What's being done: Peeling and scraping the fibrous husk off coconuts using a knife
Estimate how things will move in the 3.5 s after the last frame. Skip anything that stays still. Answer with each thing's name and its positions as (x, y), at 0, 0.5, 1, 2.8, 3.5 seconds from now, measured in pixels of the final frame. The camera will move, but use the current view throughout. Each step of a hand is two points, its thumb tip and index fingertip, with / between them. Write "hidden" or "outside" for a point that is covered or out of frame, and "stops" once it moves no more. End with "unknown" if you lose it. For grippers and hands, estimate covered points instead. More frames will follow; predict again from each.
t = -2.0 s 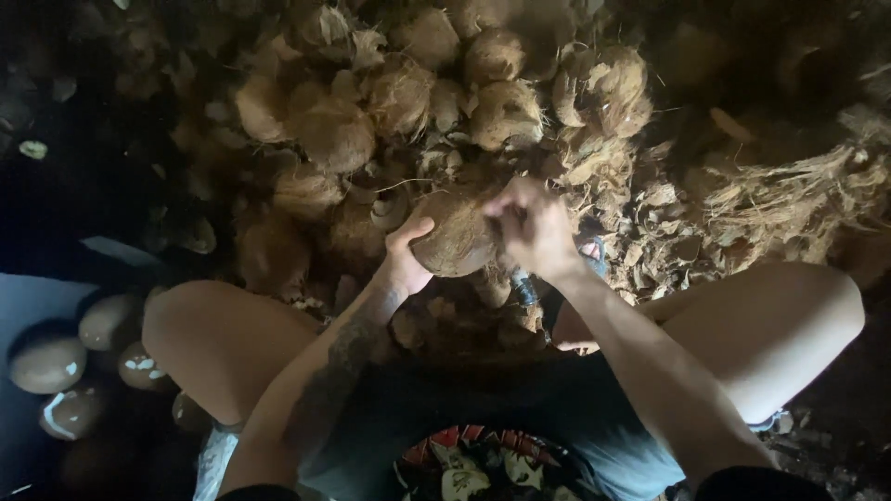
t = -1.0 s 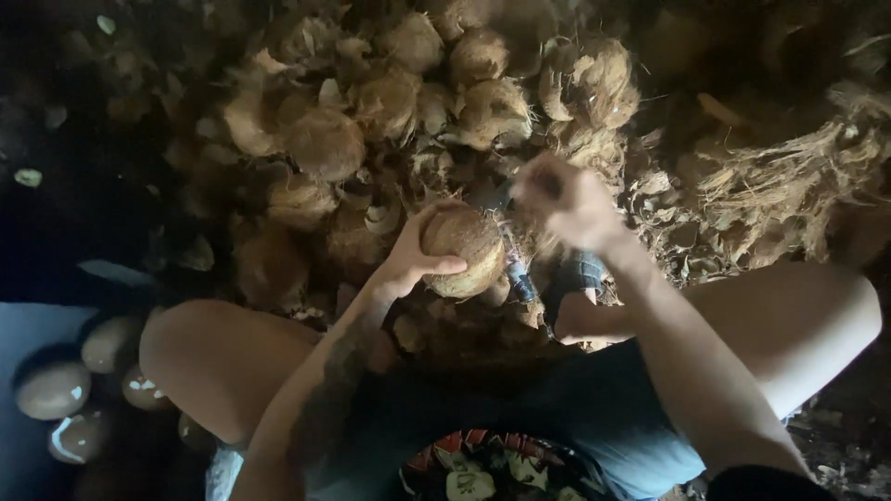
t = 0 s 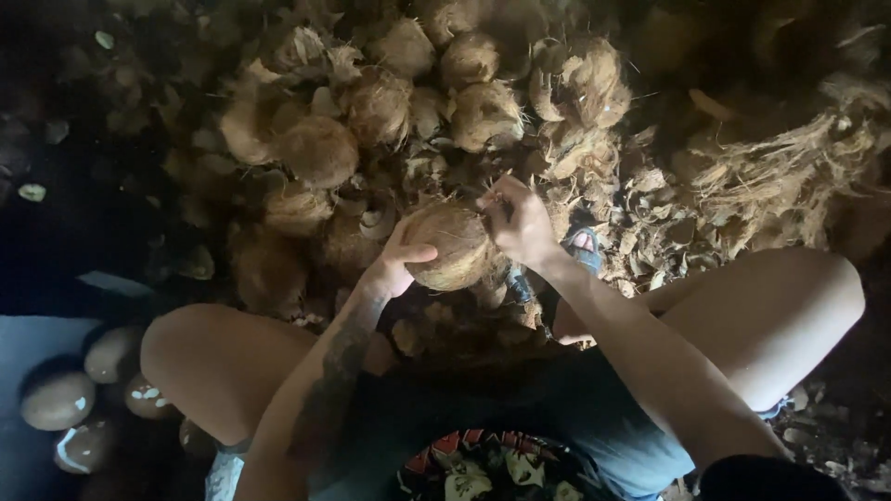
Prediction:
brown coconut: (448, 246) (461, 239) (469, 249) (459, 229) (459, 228)
left hand: (444, 256)/(457, 211) (480, 279)/(464, 202) (482, 294)/(460, 200) (454, 195)/(438, 197) (437, 196)/(449, 189)
right hand: (482, 198)/(483, 204) (532, 171)/(529, 168) (525, 182)/(537, 182) (532, 163)/(534, 161) (519, 174)/(524, 171)

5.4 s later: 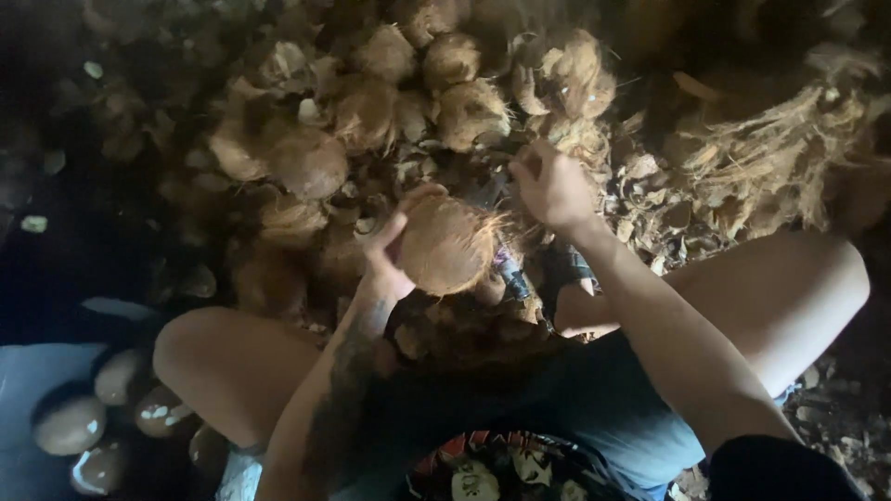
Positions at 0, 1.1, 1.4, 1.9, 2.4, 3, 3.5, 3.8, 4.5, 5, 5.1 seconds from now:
brown coconut: (445, 245) (449, 223) (457, 215) (434, 222) (429, 226) (360, 204) (402, 248) (406, 248) (407, 253) stops
curved knife: (505, 260) (505, 260) (505, 260) (505, 260) (505, 260) (505, 260) (498, 225) (471, 238) (436, 304) (447, 296) (445, 310)
bunch of husk fibres: (536, 223) (547, 177) (718, 104) (835, 70) (817, 68) hidden hidden hidden hidden hidden hidden
left hand: (408, 215)/(445, 186) (421, 187)/(442, 184) (428, 187)/(457, 184) (409, 197)/(434, 196) (402, 200)/(426, 196) (300, 184)/(328, 170) (358, 233)/(382, 222) (358, 230)/(389, 218) (372, 237)/(400, 227) (384, 232)/(399, 229) (381, 230)/(398, 226)
right hand: (509, 169)/(519, 168) (582, 123)/(576, 107) (784, 91)/(794, 66) (868, 112)/(879, 104) (875, 103)/(863, 148) (532, 186)/(532, 171) (511, 258)/(515, 249) (489, 287)/(484, 280) (479, 358)/(476, 355) (489, 347)/(487, 350) (484, 360)/(479, 366)

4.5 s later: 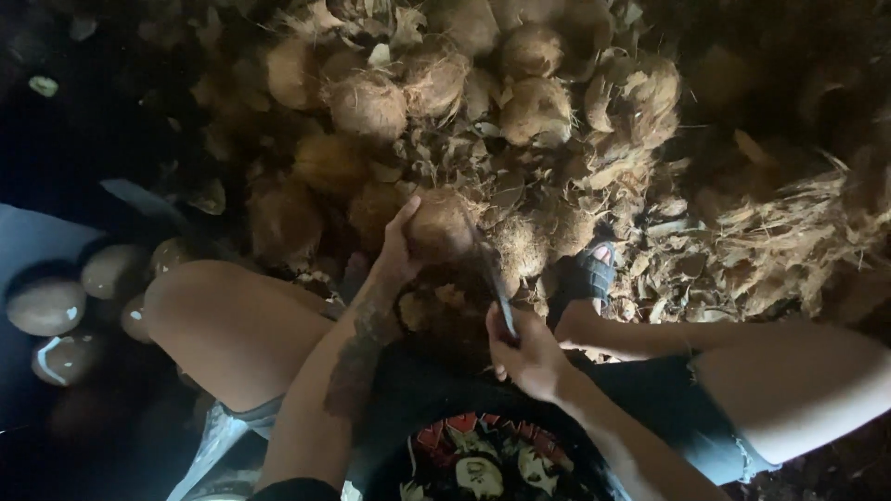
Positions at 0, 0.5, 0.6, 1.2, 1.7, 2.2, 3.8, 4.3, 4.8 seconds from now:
curved knife: (494, 281) (494, 277) (507, 289) (503, 275) (496, 272) (567, 258) (594, 243) (526, 290) (521, 277)
left hand: (413, 201)/(438, 200) (424, 200)/(434, 201) (422, 196)/(434, 198) (428, 193)/(437, 191) (438, 193)/(440, 191) (414, 186)/(437, 182) (424, 186)/(449, 195) (419, 181)/(438, 192) (404, 184)/(434, 188)
right hand: (493, 346)/(492, 343) (499, 339)/(496, 342) (499, 349)/(494, 354) (488, 331)/(486, 329) (483, 321)/(492, 326) (518, 322)/(510, 303) (532, 310)/(529, 315) (504, 335)/(503, 328) (498, 316)/(498, 315)

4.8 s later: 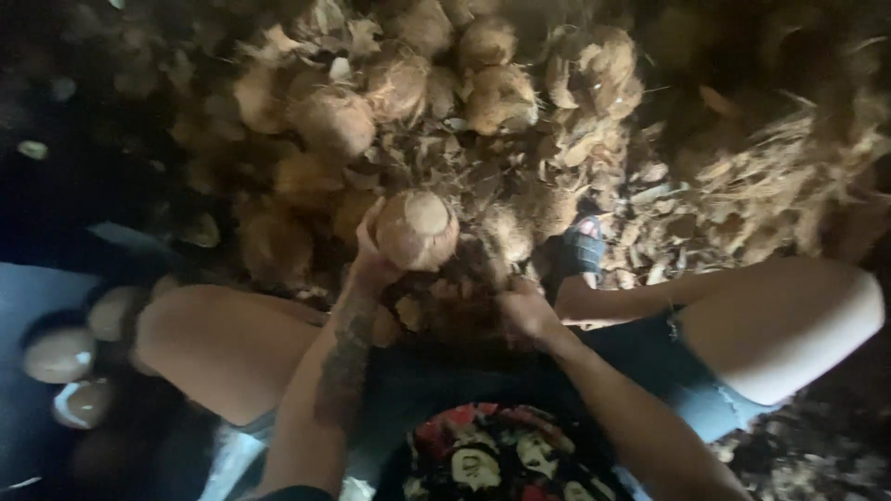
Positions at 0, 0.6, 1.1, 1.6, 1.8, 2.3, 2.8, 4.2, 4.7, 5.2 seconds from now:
brown coconut: (418, 230) (431, 229) (424, 228) (425, 221) (422, 223) (434, 234) (433, 226) (436, 225) (442, 225) (438, 217)
curved knife: (498, 267) (502, 269) (628, 288) (568, 225) (490, 270) (584, 283) (510, 272) (632, 289) (524, 268) (481, 251)
left hand: (378, 193)/(409, 192) (398, 190)/(427, 193) (393, 203)/(415, 197) (391, 195)/(418, 192) (390, 195)/(414, 194) (414, 201)/(421, 214) (395, 202)/(421, 193) (411, 199)/(428, 195) stops
right hand: (492, 308)/(494, 307) (499, 309)/(497, 305) (515, 326)/(520, 317) (516, 315)/(515, 332) (501, 306)/(492, 282) (501, 323)/(505, 305) (499, 358)/(498, 347) (524, 309)/(523, 307) (509, 299)/(507, 300) (490, 318)/(494, 301)

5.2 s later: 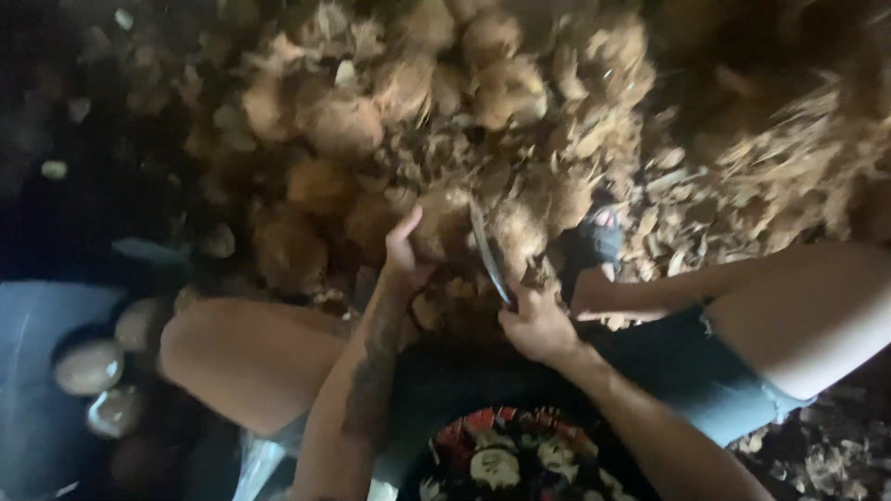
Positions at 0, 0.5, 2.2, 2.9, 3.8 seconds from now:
brown coconut: (444, 224) (439, 228) (433, 233) (441, 231) (424, 233)
curved knife: (489, 256) (477, 261) (508, 245) (498, 257) (498, 253)
left hand: (419, 205)/(434, 201) (405, 205)/(429, 201) (390, 202)/(421, 196) (412, 211)/(429, 199) (427, 242)/(418, 208)
right hand: (501, 324)/(504, 306) (473, 328)/(485, 328) (496, 316)/(508, 306) (499, 308)/(501, 313) (482, 314)/(489, 302)

